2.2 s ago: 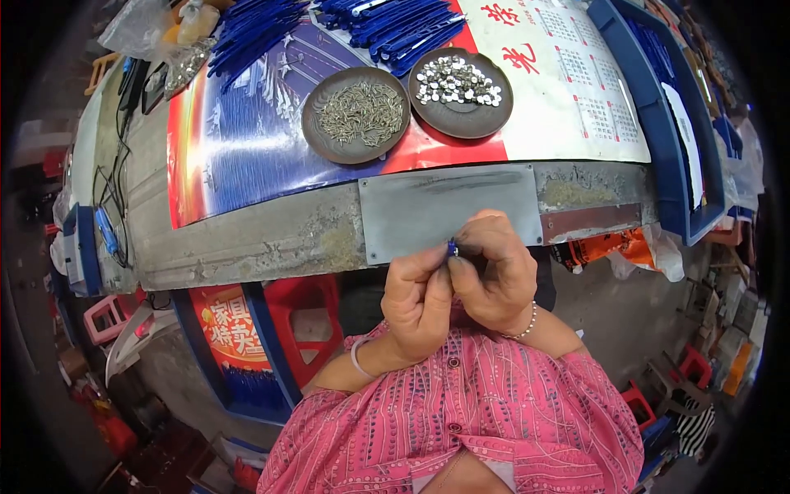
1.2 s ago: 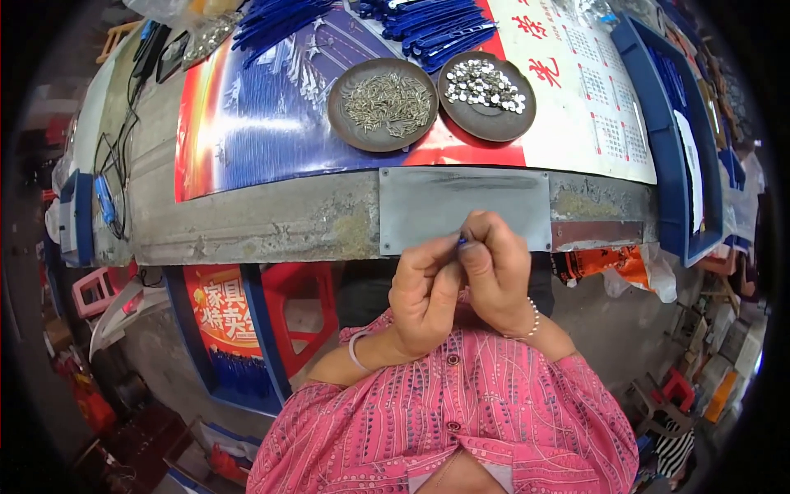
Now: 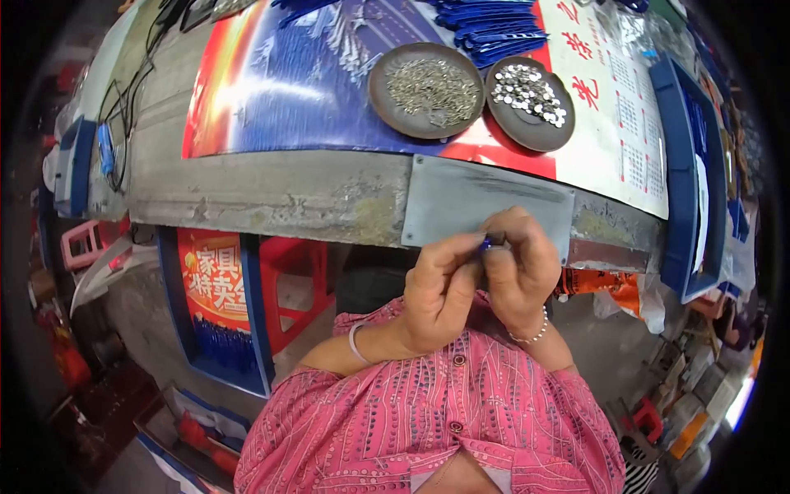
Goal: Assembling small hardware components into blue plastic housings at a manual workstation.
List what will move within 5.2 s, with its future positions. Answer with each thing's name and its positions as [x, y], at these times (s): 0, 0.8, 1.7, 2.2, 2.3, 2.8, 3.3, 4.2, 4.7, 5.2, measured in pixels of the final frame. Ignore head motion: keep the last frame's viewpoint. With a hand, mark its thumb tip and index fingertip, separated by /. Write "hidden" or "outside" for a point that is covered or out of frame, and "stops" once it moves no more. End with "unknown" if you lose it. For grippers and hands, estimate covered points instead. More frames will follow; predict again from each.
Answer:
blue plastic housing strip: [485, 246] [466, 242] [210, 331] hidden hidden hidden hidden hidden hidden hidden
blue plastic housing strip: hidden hidden hidden hidden hidden hidden hidden outside [340, 167] [387, 225]
blue plastic housing strip: hidden hidden hidden hidden hidden hidden [356, 4] [335, 12] stops
left hand: [469, 266]/[466, 234] [449, 268]/[452, 243] [216, 335]/[212, 333] [188, 323]/[186, 317] [183, 302]/[179, 293] [325, 20]/[327, 8] [343, 12]/[339, 6] [283, 7]/outside [334, 185]/[340, 170] [381, 243]/[385, 228]
right hand: [490, 238]/[490, 237] [457, 248]/[468, 246] [399, 275]/[408, 269] [447, 271]/[449, 263] [467, 254]/[465, 245] [578, 226]/[566, 221] [567, 222]/[557, 222] [550, 211]/[550, 217] [461, 119]/[461, 94] [439, 83]/[450, 75]

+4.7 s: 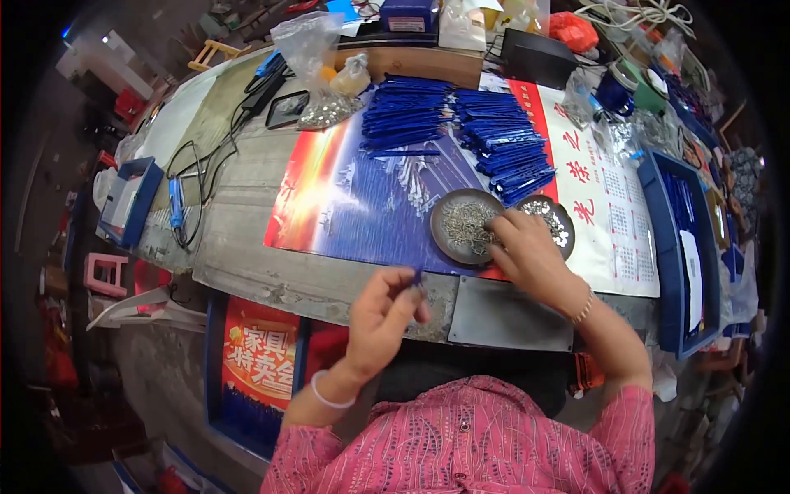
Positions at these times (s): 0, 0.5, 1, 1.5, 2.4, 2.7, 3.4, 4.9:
blue plastic housing strip: [417, 279] [441, 324] [445, 326] [482, 355] hidden hidden [484, 315] [512, 320]
small metal pin: hidden hidden [485, 212] [498, 354] hidden hidden [493, 310] hidden
left hand: [413, 291]/[416, 281] [436, 336]/[439, 326] [439, 335]/[443, 328] [464, 358]/[467, 346] [468, 377]/[461, 369] [471, 355]/[485, 337] [473, 327]/[481, 308] [500, 340]/[507, 315]
right hand: [496, 248]/[496, 230] [481, 221]/[489, 214] [491, 211]/[496, 207] [495, 345]/[495, 334] [498, 374]/[493, 365] [496, 369]/[490, 354] [540, 259]/[541, 245] [509, 332]/[520, 327]

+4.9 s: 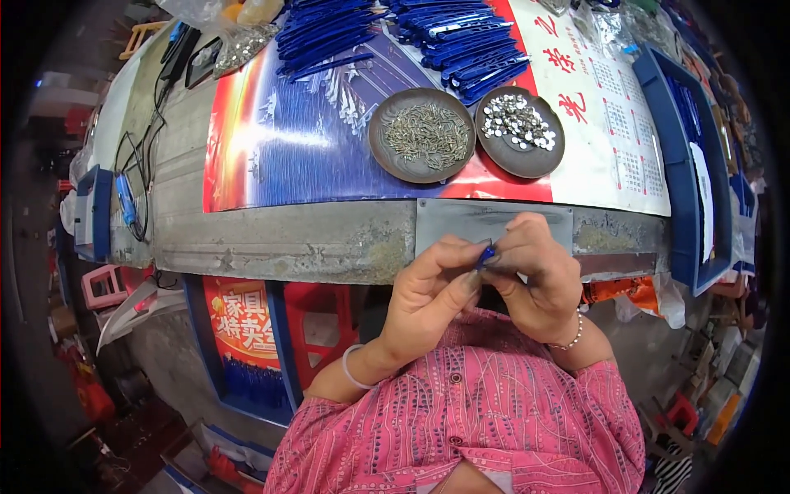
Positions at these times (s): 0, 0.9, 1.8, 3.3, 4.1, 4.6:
blue plastic housing strip: [486, 256] [490, 277] [462, 274] [500, 262] [497, 216] [533, 214]
small round silver cap: [496, 254] [495, 278] hidden hidden hidden hidden
left hand: [474, 282]/[479, 249] [481, 300]/[481, 279] [457, 295]/[458, 269] [482, 274]/[495, 254] [494, 223]/[518, 216] [525, 230]/[542, 221]
right hand: [484, 272]/[496, 267] [485, 287]/[498, 273] [513, 264]/[554, 220] [584, 252]/[574, 261] [588, 261]/[583, 260] [581, 265]/[580, 263]

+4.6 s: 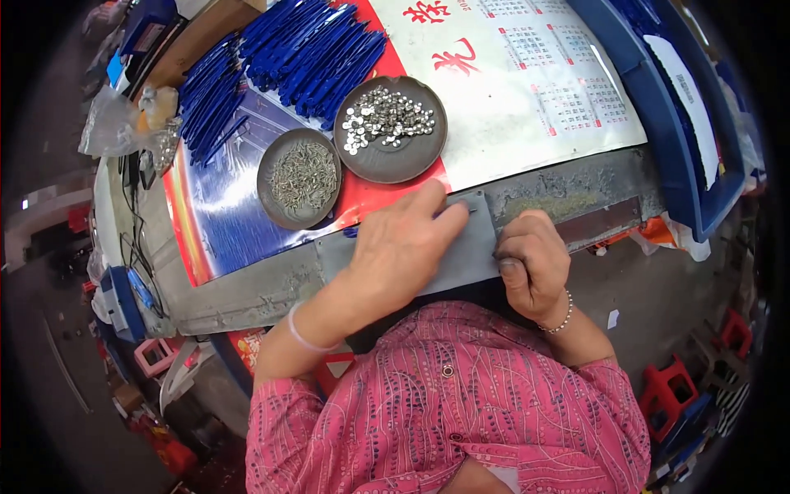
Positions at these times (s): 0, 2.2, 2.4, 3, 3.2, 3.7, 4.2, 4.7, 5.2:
blue plastic housing strip: [437, 212] [419, 336] [421, 317] [415, 290] [419, 295] [421, 302] [408, 291] [395, 280] [406, 281]
left hand: [433, 233]/[450, 216] [345, 481]/[362, 473] [360, 398]/[356, 379] [412, 313]/[411, 273] [411, 319]/[414, 283] [412, 316]/[414, 290] [402, 309]/[399, 289] [394, 302]/[392, 274] [393, 303]/[391, 283]
right hand: [498, 261]/[507, 252] [437, 319]/[433, 311] [432, 321]/[430, 305] [436, 279]/[435, 269] [439, 275]/[446, 273] [434, 286]/[440, 281] [400, 295]/[421, 292] [392, 299]/[424, 288] [390, 300]/[409, 284]

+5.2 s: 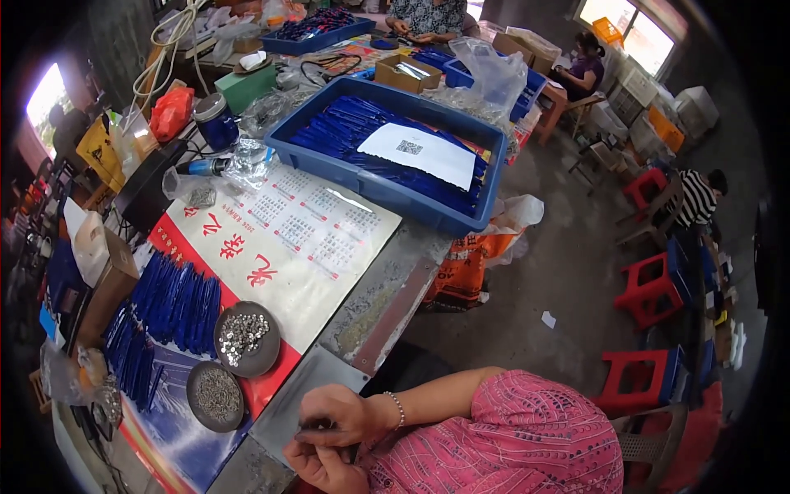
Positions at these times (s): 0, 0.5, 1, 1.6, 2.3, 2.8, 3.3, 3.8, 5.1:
left hand: [317, 441]/[306, 430] [329, 431]/[310, 422] [325, 442]/[306, 430] [334, 441]/[314, 431] stops
right hand: [305, 436]/[307, 419] [310, 411]/[314, 408] [315, 430]/[316, 423] [321, 426]/[322, 419] [317, 431]/[317, 422] [319, 425]/[318, 418] [315, 431]/[314, 422] stops

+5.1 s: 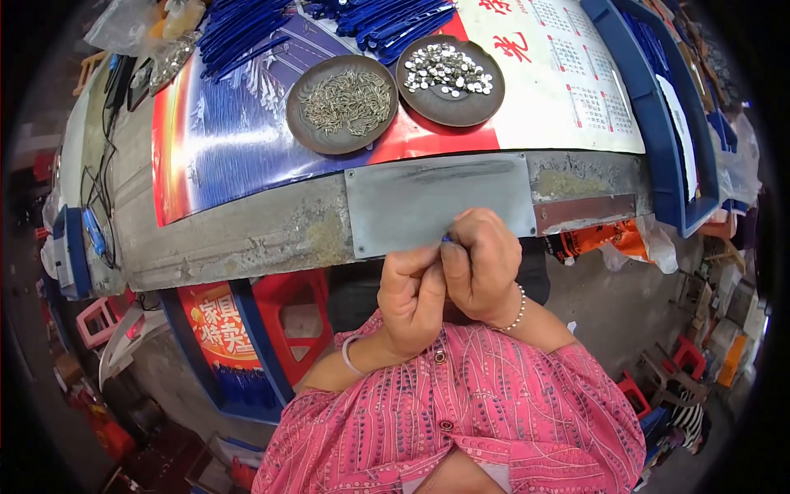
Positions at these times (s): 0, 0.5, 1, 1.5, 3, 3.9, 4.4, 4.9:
blue plastic housing strip: [446, 240] [414, 292] [410, 298] [411, 296] [411, 289] [424, 246] [403, 301] [407, 298]
left hand: [437, 271]/[429, 248] [411, 256]/[437, 243] [414, 267]/[436, 263] [414, 265]/[436, 258] [407, 255]/[430, 244] [419, 277]/[414, 247] [400, 267]/[418, 254] [404, 266]/[426, 254]
right hand: [441, 239]/[453, 234] [460, 223]/[452, 228] [439, 234]/[450, 243] [438, 224]/[448, 237] [437, 213]/[439, 231] [413, 256]/[431, 261] [431, 231]/[434, 231] [430, 234]/[437, 237]

